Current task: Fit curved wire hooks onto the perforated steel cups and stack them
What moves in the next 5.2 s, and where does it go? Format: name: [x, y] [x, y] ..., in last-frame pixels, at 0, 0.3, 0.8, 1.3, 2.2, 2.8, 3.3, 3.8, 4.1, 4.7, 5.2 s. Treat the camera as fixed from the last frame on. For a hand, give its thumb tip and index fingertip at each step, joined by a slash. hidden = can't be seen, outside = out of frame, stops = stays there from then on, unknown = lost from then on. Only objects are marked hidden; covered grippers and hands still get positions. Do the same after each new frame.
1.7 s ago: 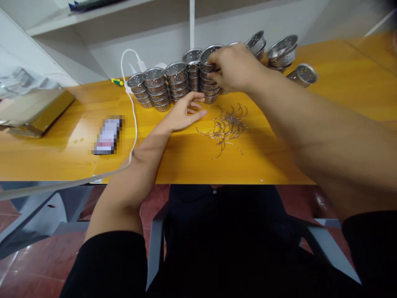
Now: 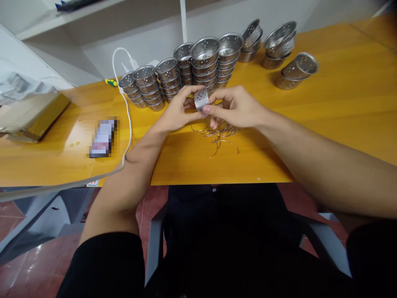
perforated steel cup: [202, 100] [203, 102] [200, 103] [205, 101] [255, 80] stops
perforated steel cup: [303, 65] [303, 65] [303, 65] [303, 65] [298, 61] [296, 59] [256, 32] [202, 96] [200, 99] [198, 101] [200, 98]
perforated steel cup: [288, 80] [288, 80] [288, 80] [288, 80] [284, 77] [283, 76] [230, 60] [188, 105] [186, 105] [184, 107] [189, 112]
left hand: [206, 118]/[204, 90] [206, 119]/[202, 92] [201, 121]/[199, 94] [203, 117]/[200, 94] [203, 117]/[200, 99] [201, 117]/[200, 102] [202, 112]/[201, 84] [203, 119]/[203, 93] [205, 121]/[202, 89] [202, 122]/[198, 90] [205, 112]/[198, 99]
right hand: [196, 115]/[205, 114] [207, 114]/[210, 113] [210, 118]/[214, 114] [211, 118]/[217, 106] [263, 65]/[264, 59] [275, 79]/[286, 70] [233, 71]/[237, 70] [199, 124]/[205, 113] [203, 116]/[202, 108] [211, 118]/[212, 112] [213, 118]/[209, 103]

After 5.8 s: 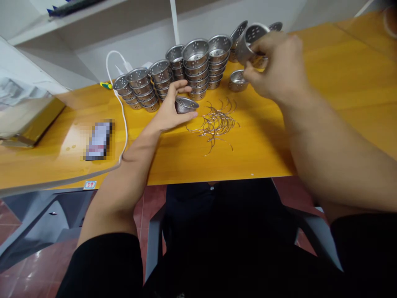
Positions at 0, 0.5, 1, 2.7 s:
perforated steel cup: [251, 44] [240, 71] [237, 73] [237, 76]
perforated steel cup: [185, 106] [186, 103] [189, 101] [192, 100]
left hand: [195, 121]/[190, 83] [194, 122]/[185, 82] [194, 119]/[186, 85] [195, 112]/[192, 96]
right hand: [238, 73]/[237, 71] [237, 83]/[236, 85] [230, 85]/[231, 76] unknown

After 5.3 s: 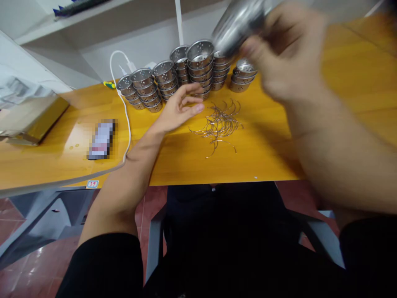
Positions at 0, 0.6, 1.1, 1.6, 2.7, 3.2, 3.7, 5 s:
perforated steel cup: [248, 12] [193, 100] [196, 104] [196, 99] [281, 27] [250, 55] [250, 56] [253, 56]
perforated steel cup: [228, 37] [181, 103] [184, 105] [184, 102] [191, 102] [196, 103] [197, 100] [199, 104]
left hand: [199, 109]/[200, 88] [195, 118]/[193, 90] [201, 119]/[197, 101] [200, 111]/[194, 94] [199, 118]/[194, 88] [201, 121]/[198, 92] [198, 118]/[195, 90] [202, 124]/[202, 96]
right hand: [231, 39]/[243, 41] [199, 117]/[204, 111] [203, 120]/[205, 114] [206, 107]/[208, 105] [264, 57]/[260, 54] [243, 75]/[240, 73] [243, 67]/[244, 50] [207, 118]/[203, 113]

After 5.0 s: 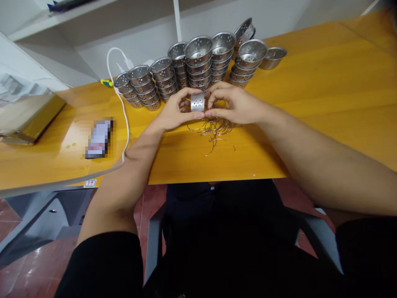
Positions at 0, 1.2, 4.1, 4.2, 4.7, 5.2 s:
perforated steel cup: [197, 103] [201, 99] [249, 38] stops
perforated steel cup: [243, 29] [243, 29] [279, 41] [285, 45] [288, 60] [277, 63]
perforated steel cup: [249, 35] [249, 35] [269, 53] [275, 57] [279, 69] [271, 68]
perforated steel cup: hidden hidden [264, 62] [268, 67] [271, 82] [262, 85]
left hand: [200, 122]/[200, 94] [199, 116]/[200, 95] [200, 120]/[200, 108] stops
right hand: [205, 116]/[201, 111] [203, 122]/[197, 106] [264, 69]/[271, 53] [272, 73]/[277, 56] [274, 85]/[279, 72] [270, 76]/[271, 73]

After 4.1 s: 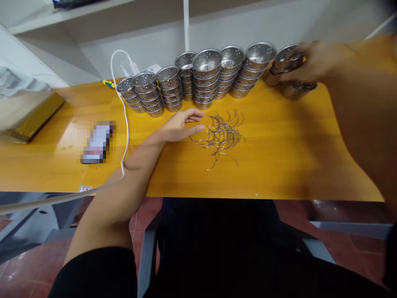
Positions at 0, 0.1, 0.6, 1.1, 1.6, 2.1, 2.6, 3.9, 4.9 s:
perforated steel cup: [287, 59] [293, 63] [297, 79] [286, 82] [247, 83] [199, 114] [201, 123] [204, 115] [253, 102]
perforated steel cup: [278, 71] [284, 76] [292, 93] [288, 97] stops
perforated steel cup: [272, 79] [275, 84] [278, 100] [270, 103] [270, 103] [270, 103] [270, 103] hidden hidden
left hand: [204, 131]/[204, 118] [203, 130]/[204, 118] [204, 128]/[204, 117] [204, 129]/[205, 117] [207, 132]/[207, 102] [206, 128]/[203, 90] [205, 134]/[203, 104] [206, 126]/[201, 96] [207, 134]/[206, 116]
right hand: [269, 83]/[276, 67] [277, 88]/[283, 72] [278, 100]/[285, 88] [275, 91]/[276, 88] [236, 93]/[246, 89] [195, 132]/[189, 103] [200, 133]/[203, 124] [218, 116]/[214, 103] [245, 105]/[251, 104]

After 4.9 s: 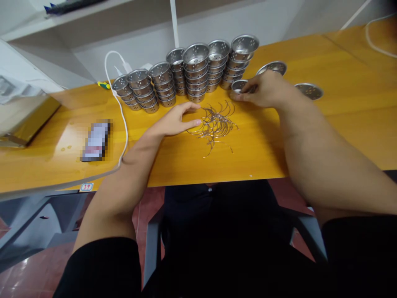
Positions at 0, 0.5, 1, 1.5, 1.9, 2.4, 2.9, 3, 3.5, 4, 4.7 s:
perforated steel cup: [273, 70] [272, 72] [245, 81] [199, 94] [198, 106] [199, 107] [194, 103] [193, 101] [197, 100] [247, 76] [244, 82]
perforated steel cup: hidden [261, 87] [227, 95] [187, 105] [185, 109] [186, 109] [181, 105] [180, 104] [183, 104] [189, 102] [192, 101]
left hand: [201, 125]/[200, 109] [201, 126]/[200, 109] [203, 121]/[201, 102] [199, 123]/[195, 87] [199, 127]/[196, 97] [200, 127]/[198, 96] [198, 121]/[193, 94] [197, 119]/[191, 93] [199, 117]/[196, 94] [196, 118]/[191, 83] [197, 118]/[195, 85]
right hand: [236, 97]/[241, 95] [257, 92]/[259, 85] unknown

